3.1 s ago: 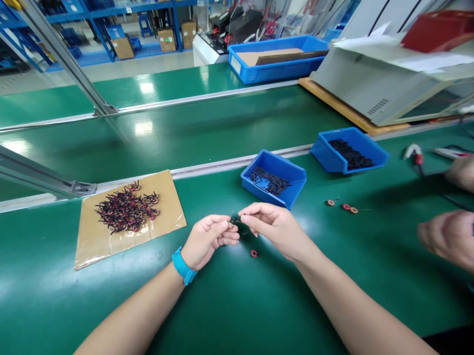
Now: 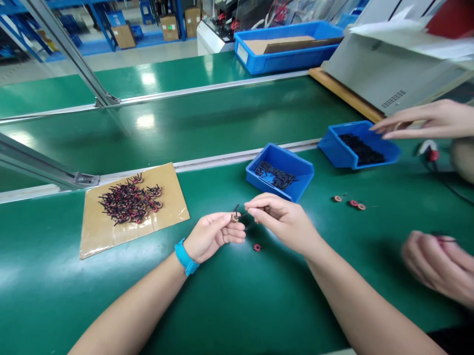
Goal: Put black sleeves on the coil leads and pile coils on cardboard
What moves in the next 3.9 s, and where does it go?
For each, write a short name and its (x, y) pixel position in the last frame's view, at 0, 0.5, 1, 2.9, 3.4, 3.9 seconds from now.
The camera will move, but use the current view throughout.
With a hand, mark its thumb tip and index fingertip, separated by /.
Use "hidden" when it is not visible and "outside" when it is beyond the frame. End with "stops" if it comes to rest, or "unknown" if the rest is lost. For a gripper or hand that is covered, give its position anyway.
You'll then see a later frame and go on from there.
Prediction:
red wire coil with black-sleeved leads: (236, 216) (239, 219) (238, 218) (151, 228) (136, 226) hidden
left hand: (233, 214)/(240, 217) (238, 220)/(241, 219) (237, 219)/(242, 218) (157, 232)/(150, 226) (144, 227)/(122, 234) (262, 256)/(258, 241)
right hand: (250, 210)/(244, 209) (246, 216)/(243, 215) (245, 218)/(240, 218) (258, 172)/(260, 176) unknown

